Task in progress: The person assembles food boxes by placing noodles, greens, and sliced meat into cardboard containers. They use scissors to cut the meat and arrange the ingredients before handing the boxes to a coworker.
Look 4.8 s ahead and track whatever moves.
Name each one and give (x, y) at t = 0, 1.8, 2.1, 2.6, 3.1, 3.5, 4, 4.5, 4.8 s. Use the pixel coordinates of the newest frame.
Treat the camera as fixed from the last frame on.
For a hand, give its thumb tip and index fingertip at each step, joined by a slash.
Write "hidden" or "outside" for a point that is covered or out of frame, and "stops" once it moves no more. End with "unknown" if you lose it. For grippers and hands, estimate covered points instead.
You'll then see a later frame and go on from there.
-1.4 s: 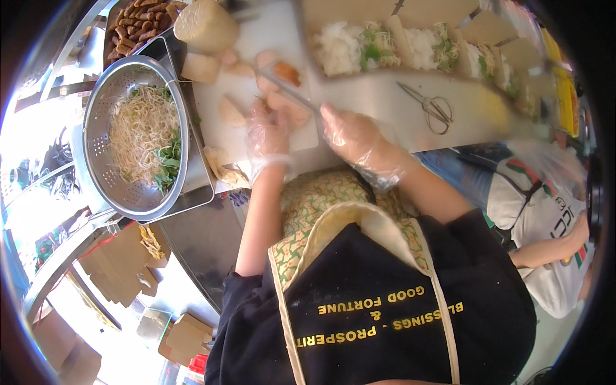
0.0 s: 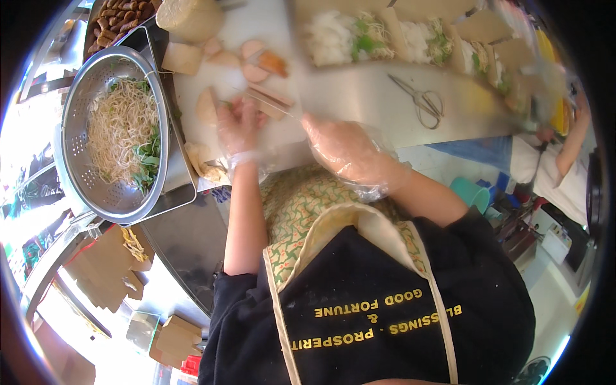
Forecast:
kitchen knife with black handle: (287, 111) (261, 100) (253, 109) (239, 112) (286, 141) (313, 138) stops
long pink pork roll slice: (271, 95) (271, 95) (271, 95) (271, 95) (271, 95) (267, 77) (324, 41) (330, 40) (330, 40)
long pink pork roll slice: hidden hidden (243, 109) (238, 102) (243, 95) (231, 99) (221, 107) (222, 98) (326, 43)
long pink pork roll slice: hidden (271, 91) (271, 91) (271, 91) (271, 91) (271, 91) (271, 91) (263, 84) (369, 86)
left hand: (250, 99)/(241, 99) (234, 109)/(210, 97) (239, 120)/(221, 115) (243, 119)/(220, 110) (233, 116)/(232, 96) (232, 111)/(225, 91) (232, 108)/(218, 102) (221, 103)/(219, 110) (311, 67)/(298, 57)
right hand: (311, 132)/(311, 129) (285, 115)/(272, 98) (283, 128)/(279, 119) (263, 127)/(259, 117) (309, 131)/(300, 119) (265, 76)/(265, 71) (330, 39)/(331, 32) (257, 96)/(264, 93) (375, 100)/(372, 105)

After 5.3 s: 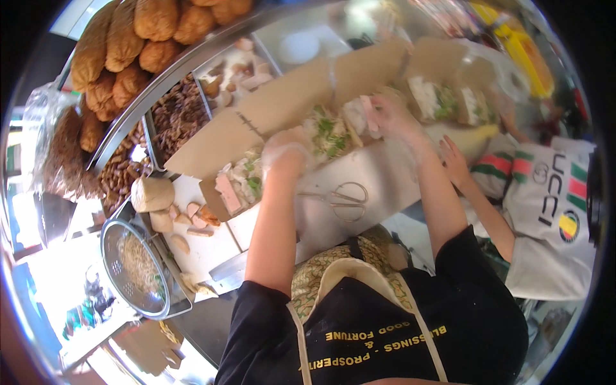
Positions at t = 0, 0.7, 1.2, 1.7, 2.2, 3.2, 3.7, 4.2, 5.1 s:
long pink pork roll slice: (254, 166) (294, 136) stops
half-round sausage slice: hidden hidden (202, 208) (202, 208) (202, 208) (201, 199) (256, 149) (304, 132) (309, 134)
left hand: (302, 142)/(297, 146) (222, 217)/(220, 211) (198, 230)/(190, 232) (353, 138)/(351, 135) (297, 196)/(298, 192) (220, 208)/(208, 201) (207, 199)/(206, 198) (247, 167)/(235, 175) (197, 207)/(189, 205)
right hand: (365, 111)/(367, 103) (276, 210)/(266, 203) (420, 81)/(423, 80) (378, 138)/(369, 118) (458, 83)/(463, 91) (204, 202)/(206, 202) (253, 162)/(263, 160) (306, 129)/(314, 125) (368, 102)/(374, 102)

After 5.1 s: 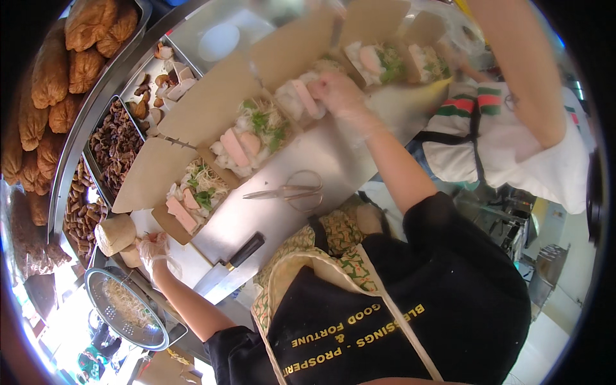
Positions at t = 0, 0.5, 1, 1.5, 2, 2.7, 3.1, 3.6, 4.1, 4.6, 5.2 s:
kitchen knife with black handle: (226, 267) (226, 267) (226, 267) (226, 267) (226, 267) (188, 263) (173, 252) (173, 274) (211, 270) (185, 274) (175, 286)
orange-brown fried sausage roll: hidden hidden hidden hidden (108, 301) (168, 267) (164, 267) (168, 255) (170, 255) (166, 265) (168, 262)
right hand: (313, 89)/(319, 87) (310, 131)/(309, 123) (337, 106)/(332, 84) (373, 54)/(375, 55) (266, 225)/(254, 218) (210, 263)/(223, 254) (195, 247)/(200, 238) (199, 265)/(203, 260) (241, 264)/(243, 256) (213, 253)/(222, 247) (200, 264)/(204, 258)

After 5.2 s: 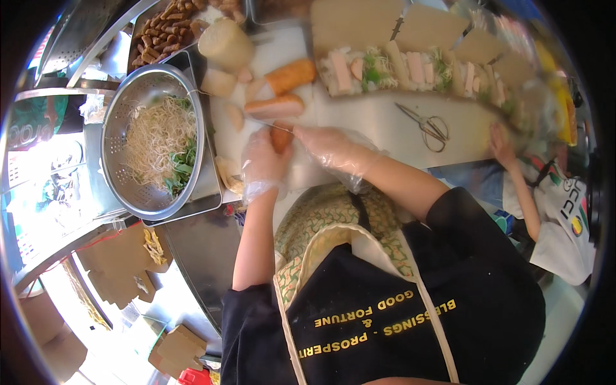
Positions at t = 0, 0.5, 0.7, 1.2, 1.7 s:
kitchen knife with black handle: (281, 128) (360, 133) (403, 121) stops
left hand: (283, 147)/(264, 129) (288, 130)/(283, 117) (308, 123)/(301, 119) (422, 109)/(425, 110) (269, 83)/(273, 82)
right hand: (301, 138)/(302, 138) (361, 143)/(348, 125) (361, 139)/(355, 111) (530, 122)/(528, 119) (532, 129)/(532, 130)

